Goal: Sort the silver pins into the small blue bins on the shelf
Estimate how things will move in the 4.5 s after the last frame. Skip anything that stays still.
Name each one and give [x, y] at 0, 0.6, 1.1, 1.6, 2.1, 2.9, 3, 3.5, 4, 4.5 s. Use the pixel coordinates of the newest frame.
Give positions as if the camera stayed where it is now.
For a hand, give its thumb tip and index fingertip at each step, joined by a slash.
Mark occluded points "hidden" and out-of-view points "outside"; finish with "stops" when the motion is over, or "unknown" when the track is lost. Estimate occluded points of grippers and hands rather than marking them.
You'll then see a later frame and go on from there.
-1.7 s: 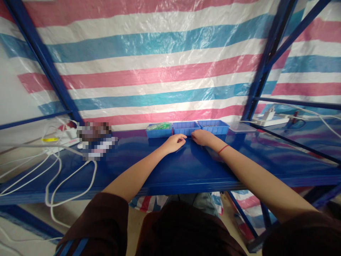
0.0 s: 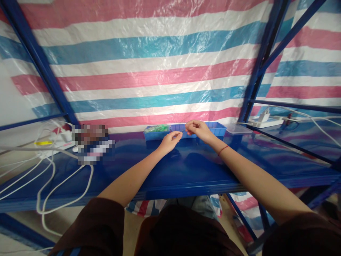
small blue bin: [157, 134] [157, 134] [157, 134] [157, 134] [155, 133] [155, 140] [155, 141] [157, 145] [175, 150] [194, 139]
bunch of green plastic packets: [158, 129] [158, 129] [158, 129] [158, 129] [156, 128] [159, 134] [158, 134] [162, 139] [179, 143] [185, 140]
left hand: [182, 135]/[182, 135] [176, 138]/[178, 133] [175, 137]/[174, 128] [189, 145]/[191, 143] [168, 135]/[167, 129] [160, 132]/[155, 126] [158, 136]/[154, 132] [162, 143]/[159, 134] [180, 147]/[179, 132] [180, 135]/[180, 130]
right hand: [187, 125]/[187, 126] [206, 131]/[203, 128] [203, 129]/[200, 127] [175, 153]/[170, 153] [170, 152]/[167, 146] [173, 150]/[170, 133] [172, 150]/[167, 135] [168, 154]/[170, 132] [186, 161]/[186, 137] [201, 137]/[203, 123]

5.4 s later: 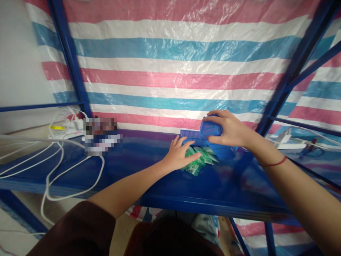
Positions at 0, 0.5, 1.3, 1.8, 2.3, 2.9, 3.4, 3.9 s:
small blue bin: [211, 132] [172, 113] [169, 127] [167, 135] stops
left hand: [200, 155]/[196, 144] [169, 124]/[172, 115] unknown
right hand: [205, 137]/[201, 121] [201, 143]/[199, 126] [175, 161]/[171, 145] [181, 145]/[176, 145] [195, 160]/[194, 153] [197, 160]/[194, 151] [194, 161]/[192, 152] [201, 144]/[199, 140]

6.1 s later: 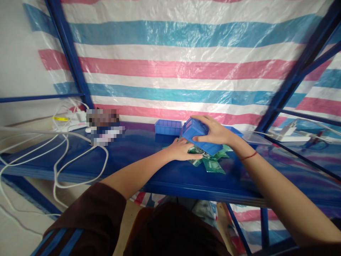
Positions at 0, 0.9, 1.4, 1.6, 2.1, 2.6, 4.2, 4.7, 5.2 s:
small blue bin: [201, 137] [198, 123] [197, 129] stops
small batch of silver pins: [198, 151] [208, 151] stops
large batch of silver pins: hidden hidden hidden hidden hidden hidden hidden [232, 131] [225, 132]
left hand: [203, 158]/[201, 141] [173, 129]/[172, 127] [173, 130]/[172, 127] [173, 129]/[172, 127] [176, 130]/[178, 126] [189, 135]/[188, 126] [200, 156]/[198, 141] unknown
right hand: [194, 139]/[191, 117] [201, 120]/[207, 112] [202, 130]/[202, 121] [202, 132]/[198, 130] [203, 132]/[202, 132] [203, 127]/[202, 124] [238, 127]/[243, 127] [255, 123]/[255, 123] [248, 114]/[249, 113]

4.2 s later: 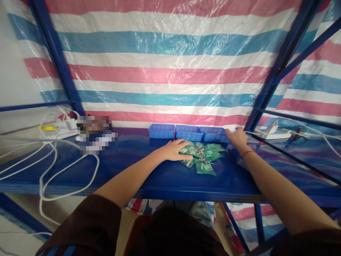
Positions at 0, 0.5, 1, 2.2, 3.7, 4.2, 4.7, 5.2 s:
small blue bin: [216, 134] [223, 131] [216, 129] [194, 130] [215, 133] [215, 134] [223, 135] [223, 135]
large batch of silver pins: hidden [222, 132] [215, 133] [190, 145] [187, 149] stops
right hand: [228, 128]/[232, 127] [241, 124]/[242, 123] [234, 115]/[235, 115] [196, 116]/[193, 115] [229, 133]/[227, 134] [227, 127]/[231, 126] [200, 134]/[199, 135] [201, 135]/[198, 133]

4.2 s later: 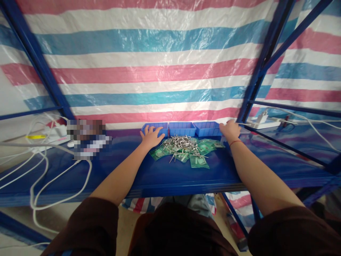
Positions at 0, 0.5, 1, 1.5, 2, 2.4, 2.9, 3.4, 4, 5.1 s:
small blue bin: [207, 129] [214, 129] [214, 129] [214, 129] [213, 130] stops
large batch of silver pins: [181, 146] [181, 146] [181, 146] [181, 146] [181, 146] [180, 143] [184, 142] [182, 145] [174, 149] [174, 149]
left hand: [164, 134]/[162, 128] [163, 132]/[166, 129] [164, 132]/[167, 130] [162, 132]/[166, 129] [167, 131]/[169, 128] [180, 151]/[180, 139] [174, 139]/[178, 133] [180, 149]/[181, 139] [162, 123]/[164, 119] [171, 125]/[173, 128]
right hand: [219, 121]/[223, 120] [193, 131]/[192, 131] [194, 131]/[191, 129] [194, 131]/[191, 129] [201, 133]/[198, 126] [187, 150]/[179, 140] [193, 136]/[189, 133] [186, 146]/[181, 140] [155, 165]/[152, 156] [179, 128]/[180, 130]

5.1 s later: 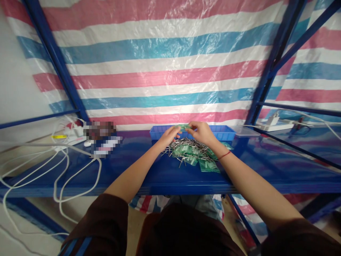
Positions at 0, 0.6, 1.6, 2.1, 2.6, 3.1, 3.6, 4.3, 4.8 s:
green plastic packet: hidden hidden hidden [183, 141] [183, 128] [182, 129] [182, 126] hidden hidden
left hand: [179, 126]/[181, 129] [180, 129]/[181, 128] [167, 127]/[164, 127] [177, 128]/[177, 134] [182, 127]/[180, 131] [180, 126]/[177, 121] [182, 128]/[182, 130] [167, 129]/[164, 127] [172, 132]/[169, 126]
right hand: [187, 130]/[188, 131] [188, 120]/[183, 126] [185, 140]/[183, 140] [184, 140]/[182, 141] [182, 131]/[187, 133] [186, 128]/[183, 124] [184, 128]/[186, 130] [186, 152]/[188, 152] [191, 154]/[184, 149]

